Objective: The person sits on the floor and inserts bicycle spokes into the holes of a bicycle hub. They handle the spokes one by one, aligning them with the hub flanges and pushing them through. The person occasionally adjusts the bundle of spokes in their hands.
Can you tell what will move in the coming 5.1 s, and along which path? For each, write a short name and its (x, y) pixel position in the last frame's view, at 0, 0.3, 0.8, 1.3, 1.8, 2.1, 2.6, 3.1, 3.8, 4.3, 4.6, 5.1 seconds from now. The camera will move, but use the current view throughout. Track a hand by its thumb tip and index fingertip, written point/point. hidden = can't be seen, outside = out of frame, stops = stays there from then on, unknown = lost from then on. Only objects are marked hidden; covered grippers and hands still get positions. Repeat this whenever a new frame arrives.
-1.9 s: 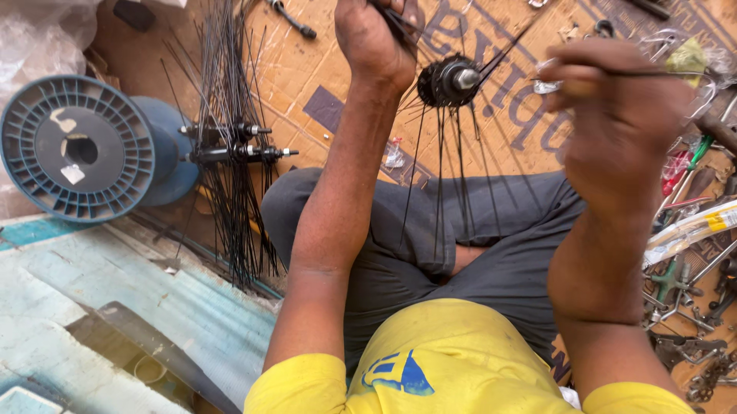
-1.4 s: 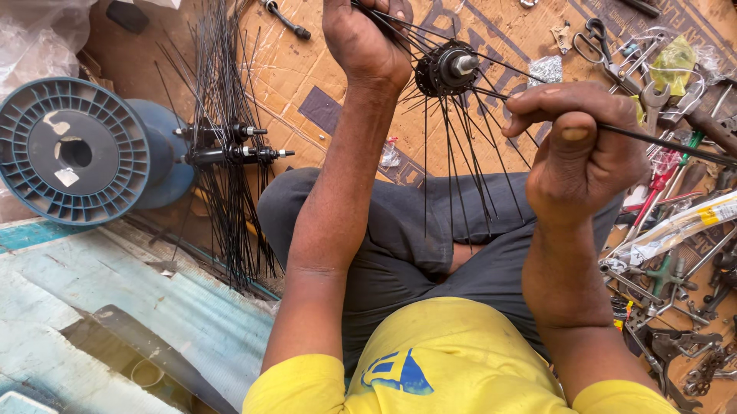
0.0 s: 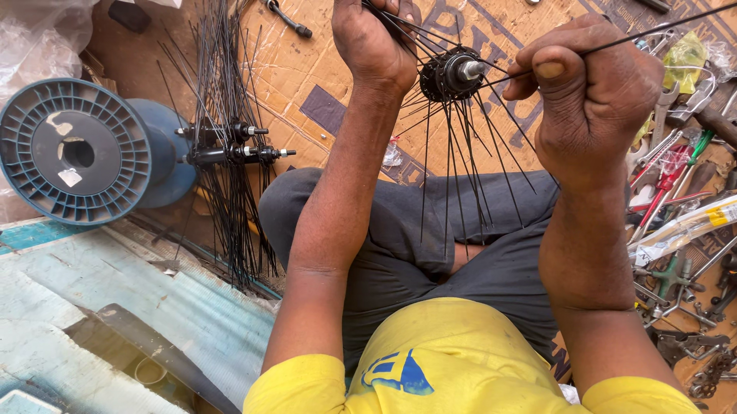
black bicycle hub with spokes: (453, 75) (452, 77) (443, 83) (434, 79) (440, 83) (521, 96) (572, 129) (524, 136) (509, 133) (527, 137) (537, 154) (614, 224)
left hand: outside/(372, 7) outside/(371, 8) outside/(365, 8) outside/(348, 7) outside/(345, 20) (315, 17)/(396, 37) (386, 72)/(462, 89) (335, 94)/(409, 104) (325, 92)/(396, 102) (342, 89)/(413, 103) (363, 93)/(430, 108) outside/(683, 160)
right hand: (552, 66)/(532, 58) (542, 67)/(529, 45) (483, 102)/(490, 108) (472, 121)/(472, 106) (521, 118)/(522, 109) (680, 139)/(690, 127) outside outside outside outside outside (688, 172)/(624, 146)

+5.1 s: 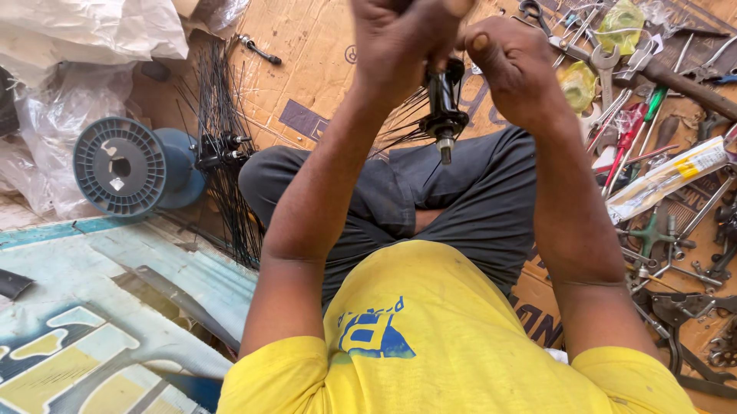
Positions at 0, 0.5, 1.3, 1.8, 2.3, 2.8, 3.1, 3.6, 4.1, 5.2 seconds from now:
black bicycle hub with spokes: (442, 98) (462, 143) (414, 97) outside (357, 1) (340, 3) outside (351, 29) (326, 9) (383, 26)
left hand: outside/(445, 27) (535, 74)/(503, 100) (429, 34)/(429, 58) outside outside outside outside outside outside outside
right hand: (475, 42)/(460, 47) (477, 48)/(478, 56) outside/(450, 11) outside outside outside (369, 56)/(373, 27) (391, 56)/(390, 47) (377, 4)/(383, 10) outside

